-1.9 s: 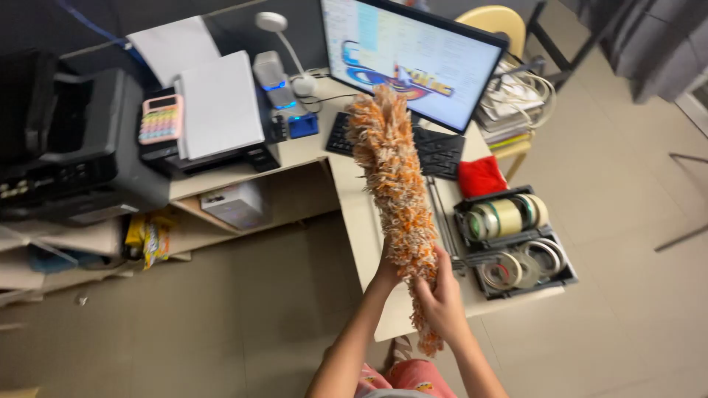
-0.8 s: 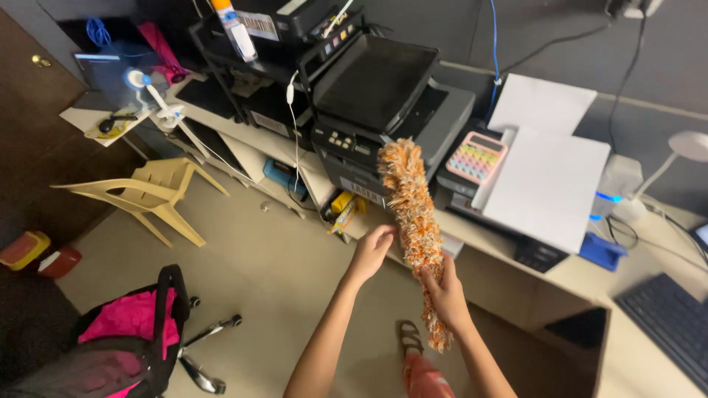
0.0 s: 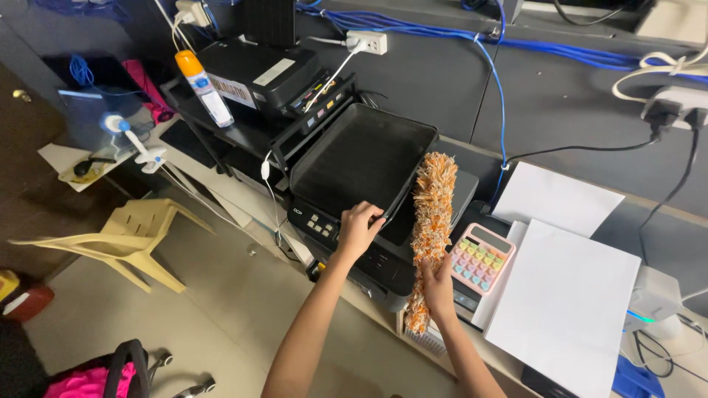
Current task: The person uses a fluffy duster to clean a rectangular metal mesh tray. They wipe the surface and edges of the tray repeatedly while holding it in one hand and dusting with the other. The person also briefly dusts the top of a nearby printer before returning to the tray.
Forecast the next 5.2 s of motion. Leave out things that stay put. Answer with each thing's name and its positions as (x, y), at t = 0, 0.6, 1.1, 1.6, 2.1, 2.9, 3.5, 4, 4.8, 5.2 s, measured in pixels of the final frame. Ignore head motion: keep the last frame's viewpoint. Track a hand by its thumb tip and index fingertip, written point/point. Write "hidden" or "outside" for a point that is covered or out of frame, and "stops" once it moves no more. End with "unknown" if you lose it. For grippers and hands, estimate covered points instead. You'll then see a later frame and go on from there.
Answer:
orange and white fluffy duster: (430, 238) (434, 234) (399, 215) (232, 361) outside (319, 376) (308, 396) outside (337, 337) (316, 350)
black metal mesh tray: (363, 164) (362, 161) (366, 139) (172, 287) outside outside outside (209, 393) outside outside
left hand: (384, 219)/(381, 214) (362, 192)/(365, 179) (317, 208)/(309, 203) (165, 381)/(165, 369) outside outside outside outside outside outside
right hand: (424, 260)/(435, 248) (427, 261)/(443, 246) (412, 289)/(416, 271) (335, 397)/(314, 382) outside outside outside outside outside outside

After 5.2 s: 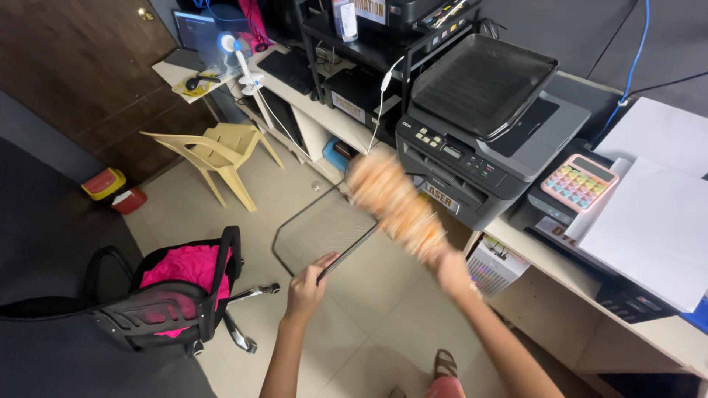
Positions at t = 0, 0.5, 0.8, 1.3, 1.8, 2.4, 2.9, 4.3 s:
orange and white fluffy duster: (407, 217) (452, 205) (447, 209) (409, 214) (393, 259) (405, 250) (393, 264) (392, 244)
black metal mesh tray: (341, 224) (359, 228) (351, 206) (330, 224) (311, 203) (319, 204) (314, 201) (332, 212)
left hand: (327, 269)/(322, 270) (315, 280)/(316, 283) (316, 268)/(303, 257) (363, 253)/(355, 242) (337, 246)/(334, 235) (323, 248)/(336, 235) (324, 255)/(324, 240) (334, 254)/(337, 243)
right hand: (429, 256)/(440, 266) (448, 206)/(432, 214) (437, 219)/(436, 218) (412, 249)/(414, 249) (431, 286)/(438, 272) (444, 278)/(449, 276) (434, 293)/(436, 283) (421, 288)/(434, 288)

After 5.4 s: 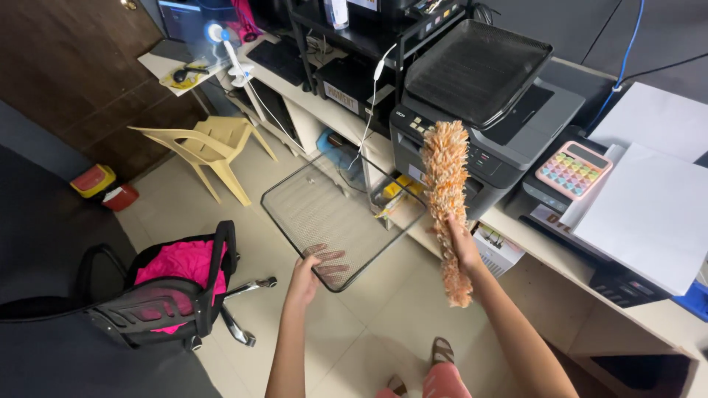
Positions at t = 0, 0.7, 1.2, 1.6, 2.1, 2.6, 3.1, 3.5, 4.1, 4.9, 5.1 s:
orange and white fluffy duster: (449, 210) (414, 217) (382, 264) (398, 257) (423, 223) (409, 243) (385, 295) (455, 218) (445, 227) (426, 233) (419, 243)
black metal mesh tray: (343, 218) (334, 210) (307, 197) (304, 189) (321, 207) (331, 214) (340, 220) (351, 233) (353, 216) (307, 214) (302, 212)
left hand: (318, 260)/(327, 243) (353, 262)/(347, 246) (335, 247)/(336, 230) (339, 239)/(329, 224) (321, 269)/(322, 248) (314, 274)/(316, 255) (313, 274)/(317, 259) (306, 281)/(319, 265) (358, 269)/(363, 247) (336, 255)/(328, 229) (324, 258)/(321, 239)
right hand: (451, 216)/(442, 223) (400, 241)/(401, 239) (422, 285)/(422, 262) (439, 281)/(436, 257) (443, 262)/(456, 264) (442, 278)/(446, 277) (417, 314)/(411, 294) (463, 217)/(445, 223) (434, 237)/(433, 234) (436, 275)/(439, 268) (437, 279)/(444, 268)

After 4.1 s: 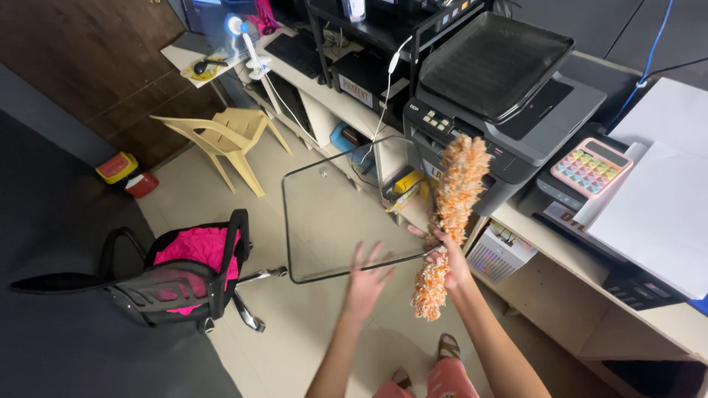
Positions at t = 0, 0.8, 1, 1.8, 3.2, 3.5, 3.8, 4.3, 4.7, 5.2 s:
orange and white fluffy duster: (449, 223) (430, 229) (422, 239) (404, 275) (366, 230) (350, 189) (372, 242) (372, 252) (382, 244) (382, 277)
black metal mesh tray: (357, 210) (311, 206) (307, 205) (338, 205) (358, 135) (384, 156) (380, 160) (357, 167) (351, 165) (340, 153)
left hand: (360, 263)/(366, 241) (339, 248)/(331, 222) (327, 251)/(324, 231) (327, 253)/(329, 237) (306, 197)/(323, 179) (324, 193)/(340, 182) (323, 195)/(336, 179) (308, 192)/(321, 179) (306, 196)/(312, 183) (292, 193)/(301, 176)
right hand: (437, 233)/(436, 230) (439, 271)/(442, 265) (439, 275)/(447, 264) (444, 294)/(442, 272) (393, 269)/(390, 242) (372, 233)/(372, 206) (392, 281)/(393, 254) (395, 290)/(394, 262) (418, 277)/(415, 256) (405, 310)/(402, 284)

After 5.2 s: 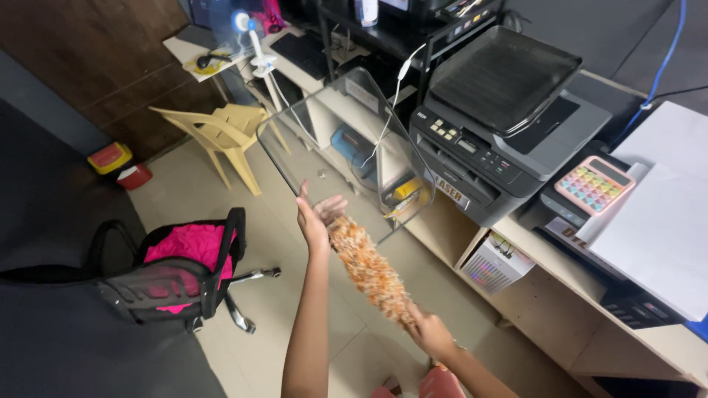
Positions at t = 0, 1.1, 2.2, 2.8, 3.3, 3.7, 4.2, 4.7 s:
orange and white fluffy duster: (383, 284) (435, 217) (479, 187) (476, 235) (478, 203) (436, 247) (377, 227) (399, 218)
black metal mesh tray: (346, 158) (372, 234) (341, 236) (336, 216) (346, 198) (345, 196) (386, 210) (369, 194)
left hand: (297, 196)/(306, 179) (342, 220)/(341, 201) (310, 204)/(319, 189) (297, 210)/(298, 191) (296, 204)/(295, 185) (302, 211)/(296, 194) (339, 221)/(341, 215) (328, 218)/(331, 211)
right hand: (405, 318)/(402, 292) (449, 240)/(448, 214) (495, 196)/(477, 187) (486, 240)/(469, 227) (495, 224)/(488, 204) (465, 262)/(451, 239) (399, 254)/(399, 230) (414, 258)/(409, 229)

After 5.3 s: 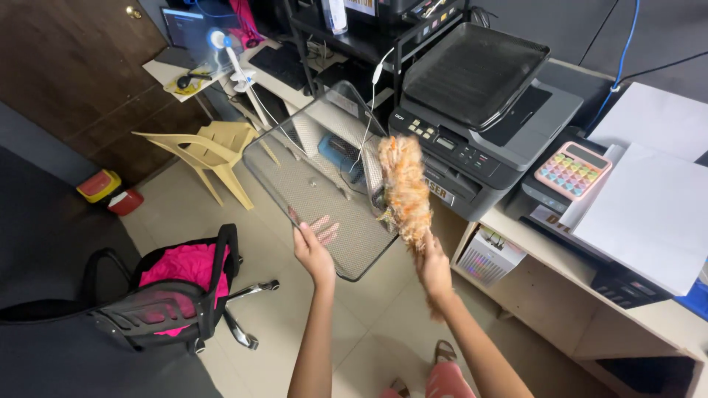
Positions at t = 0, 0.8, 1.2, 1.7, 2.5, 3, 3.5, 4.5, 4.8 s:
orange and white fluffy duster: (414, 216) (437, 209) (426, 201) (392, 240) (402, 258) (443, 198) (418, 235) (381, 257) (448, 227)
black metal mesh tray: (330, 180) (340, 197) (377, 216) (364, 233) (356, 234) (359, 236) (369, 256) (368, 247) (379, 259)
left hand: (303, 225)/(301, 213) (299, 234)/(292, 219) (312, 241)/(316, 226) (299, 214)/(324, 202) (325, 241)/(334, 221) (341, 258)/(344, 224) (347, 268)/(340, 250) (321, 268)/(319, 263) (312, 264)/(320, 252)
right hand: (421, 255)/(418, 234) (451, 249)/(452, 227) (433, 241)/(435, 209) (431, 271)/(418, 253) (446, 258)/(430, 240) (464, 241)/(456, 224) (443, 262)/(443, 248) (420, 300)/(413, 276) (454, 260)/(458, 242)

